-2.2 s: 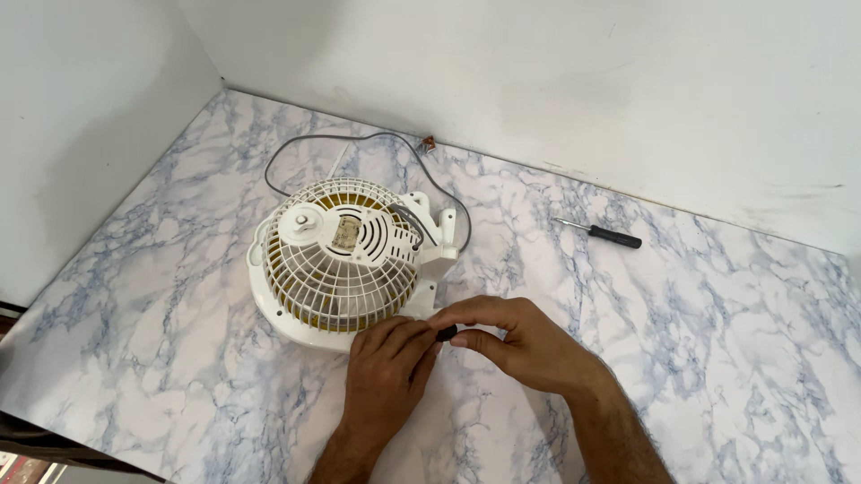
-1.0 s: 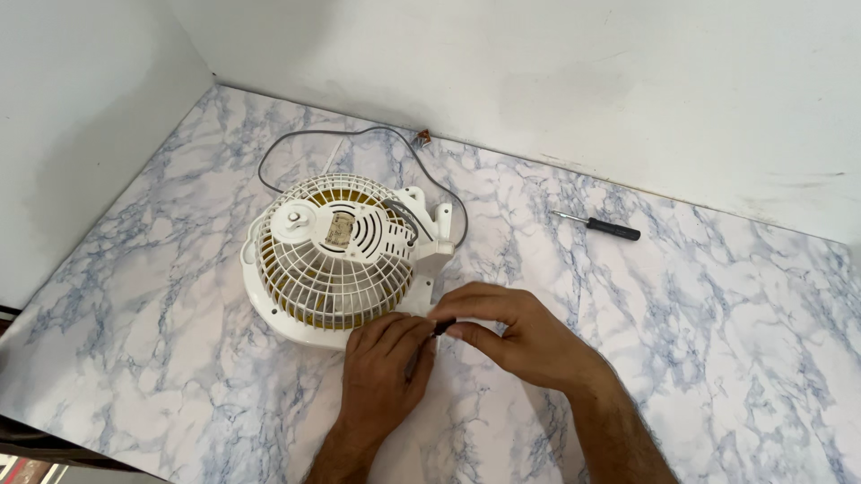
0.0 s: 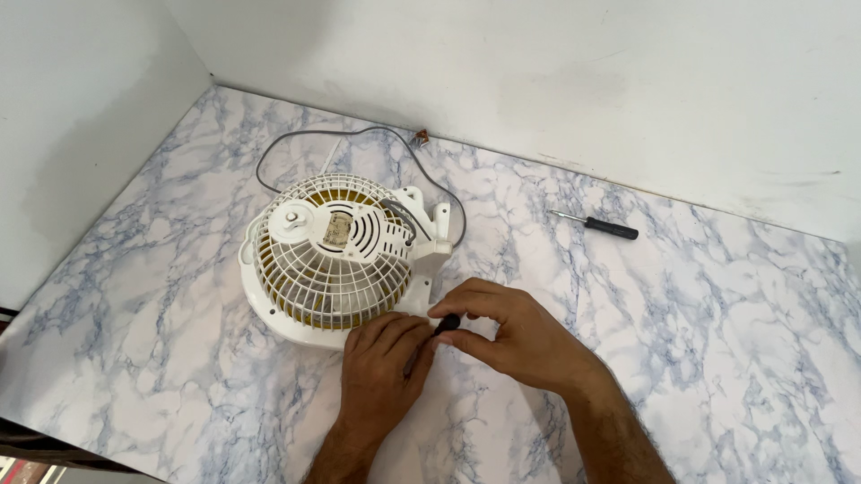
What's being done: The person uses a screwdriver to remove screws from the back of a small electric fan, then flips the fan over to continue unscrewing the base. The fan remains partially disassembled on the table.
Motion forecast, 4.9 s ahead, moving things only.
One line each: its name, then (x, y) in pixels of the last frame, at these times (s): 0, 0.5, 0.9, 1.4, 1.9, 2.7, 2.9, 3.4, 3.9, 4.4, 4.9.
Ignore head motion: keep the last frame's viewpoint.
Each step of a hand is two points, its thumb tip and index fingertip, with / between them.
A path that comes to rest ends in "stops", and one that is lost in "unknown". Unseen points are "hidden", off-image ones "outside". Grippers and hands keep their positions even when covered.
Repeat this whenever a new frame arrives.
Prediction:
black-handled screwdriver: (443, 327) (446, 325) (454, 315) (456, 284) (457, 272) (445, 276) stops
left hand: (433, 342)/(429, 325) (433, 346)/(428, 328) (446, 353)/(375, 299) (373, 352)/(335, 323) (386, 350)/(392, 325) (439, 358)/(435, 328) stops
right hand: (441, 342)/(430, 315) (440, 341)/(430, 307) (464, 328)/(440, 293) (458, 295)/(456, 266) (463, 280)/(462, 258) (447, 284)/(444, 261) (445, 285)/(446, 261) (449, 283)/(442, 262) (468, 298)/(429, 277) (454, 280)/(450, 254) (440, 280)/(439, 260)

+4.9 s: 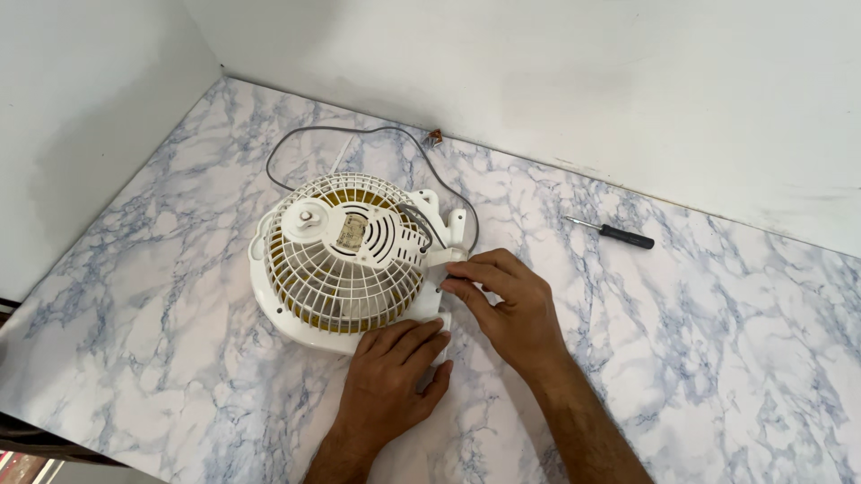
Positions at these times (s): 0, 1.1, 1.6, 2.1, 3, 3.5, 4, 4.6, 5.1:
left hand: (443, 364)/(442, 337) (443, 365)/(442, 335) (443, 364)/(442, 334) (444, 364)/(443, 336) (443, 364)/(442, 337) (443, 365)/(442, 336) (443, 364)/(441, 335) (440, 364)/(438, 343) (389, 350)/(392, 324)
right hand: (451, 285)/(450, 265) (451, 292)/(445, 272) (444, 298)/(430, 279) (450, 293)/(430, 269) (464, 292)/(447, 272) (449, 293)/(449, 269) (460, 299)/(440, 288) (447, 296)/(441, 280) (452, 294)/(440, 277)

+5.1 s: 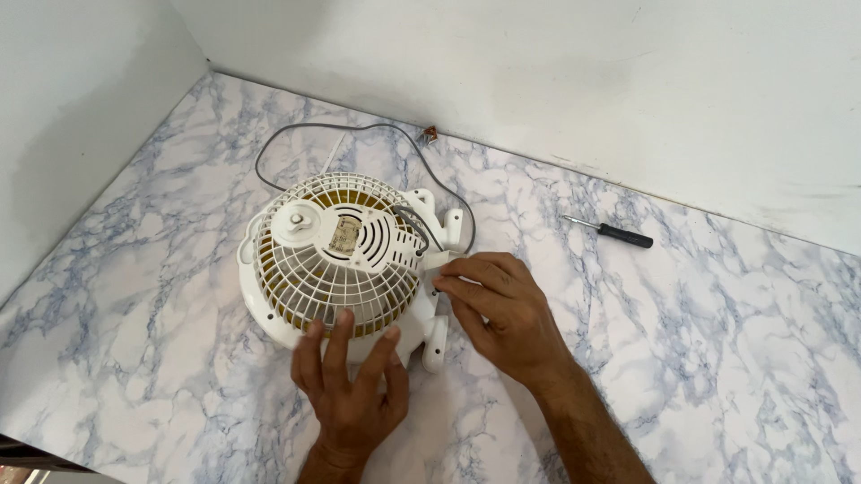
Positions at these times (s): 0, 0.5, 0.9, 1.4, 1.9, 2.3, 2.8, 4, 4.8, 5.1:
black-handled screwdriver: (441, 286) (443, 284) (441, 284) (445, 286) (444, 284) (444, 283) (444, 283) (422, 344) (426, 334) (424, 342)
left hand: (388, 355)/(391, 328) (388, 349)/(397, 321) (389, 348)/(400, 322) (389, 349)/(400, 326) (386, 350)/(399, 325) (386, 349)/(399, 326) (383, 349)/(400, 326) (372, 326)/(373, 303) (383, 325)/(375, 309) (382, 324)/(375, 308)
right hand: (452, 297)/(440, 281) (451, 297)/(439, 272) (456, 297)/(437, 275) (447, 304)/(438, 276) (458, 293)/(439, 268) (460, 293)/(439, 268) (451, 303)/(442, 275) (433, 350)/(416, 326) (428, 345)/(421, 319) (416, 366)/(425, 332)

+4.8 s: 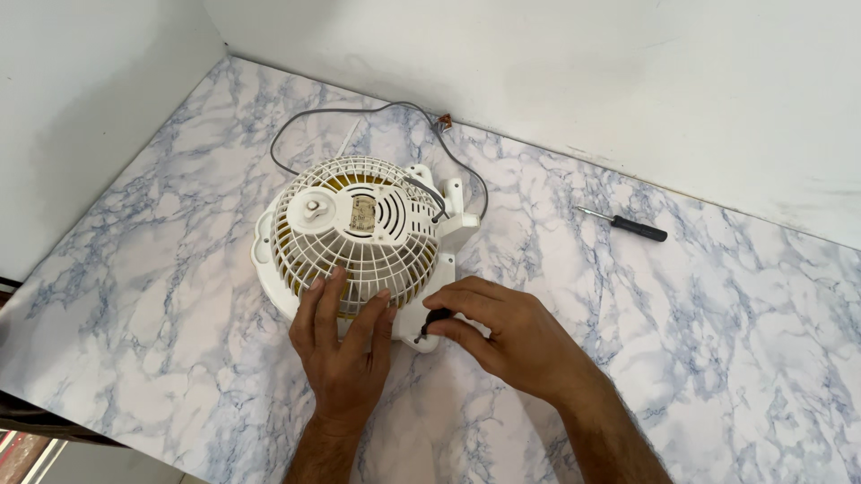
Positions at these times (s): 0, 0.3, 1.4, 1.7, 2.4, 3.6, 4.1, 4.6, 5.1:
black-handled screwdriver: (435, 319) (432, 326) (431, 330) (426, 335) (422, 335) stops
right hand: (436, 330)/(430, 304) (424, 349)/(433, 317) (449, 337)/(422, 316) (428, 353)/(414, 326) (431, 340)/(413, 321) (422, 347)/(410, 321) (430, 341)/(414, 319) (441, 337)/(411, 314) (420, 361)/(410, 328)

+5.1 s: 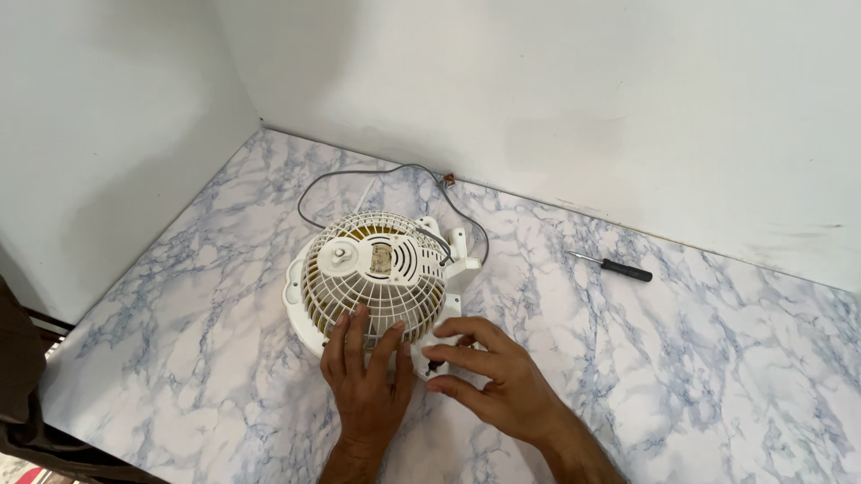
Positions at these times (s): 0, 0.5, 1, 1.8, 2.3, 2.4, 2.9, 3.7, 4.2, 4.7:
black-handled screwdriver: (436, 363) (434, 367) (434, 365) (433, 352) (435, 364) (434, 366) (467, 330) (428, 326) (394, 334) (393, 336)
left hand: (402, 345)/(395, 324) (403, 346)/(396, 323) (402, 346)/(395, 323) (361, 323)/(331, 294) (361, 282)/(315, 244) (359, 282)/(315, 245) (363, 295)/(318, 262) (378, 308)/(328, 273) (373, 329)/(324, 284) (370, 330)/(324, 290)
right hand: (437, 387)/(428, 356) (437, 374)/(423, 355) (443, 373)/(425, 353) (434, 365)/(422, 324) (425, 396)/(434, 347) (425, 393)/(434, 351) (461, 347)/(467, 322) (417, 337)/(408, 311) (394, 338)/(381, 317) (387, 345)/(381, 322)

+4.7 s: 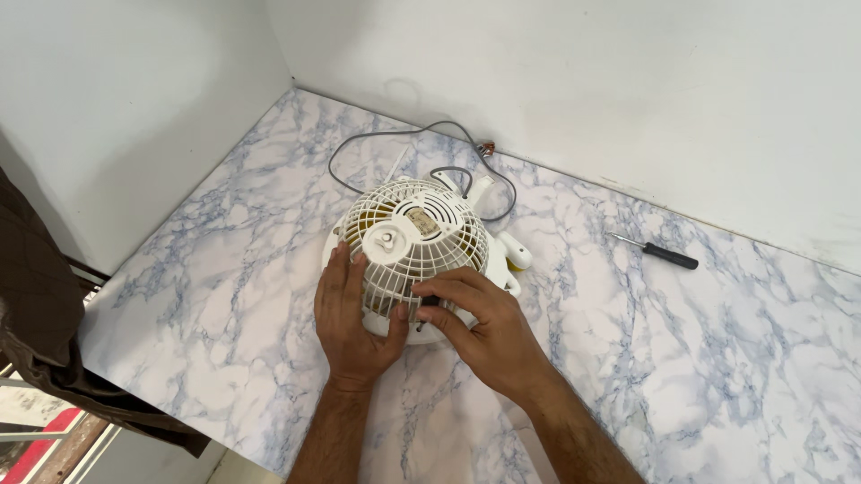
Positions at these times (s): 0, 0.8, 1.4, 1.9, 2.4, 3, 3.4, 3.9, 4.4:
right hand: (421, 313)/(415, 290) (436, 320)/(403, 290) (429, 314)/(425, 279) (433, 316)/(415, 289) (418, 324)/(404, 300) (418, 323)/(402, 299) (425, 322)/(411, 301) (442, 315)/(418, 293) (437, 313)/(418, 293)

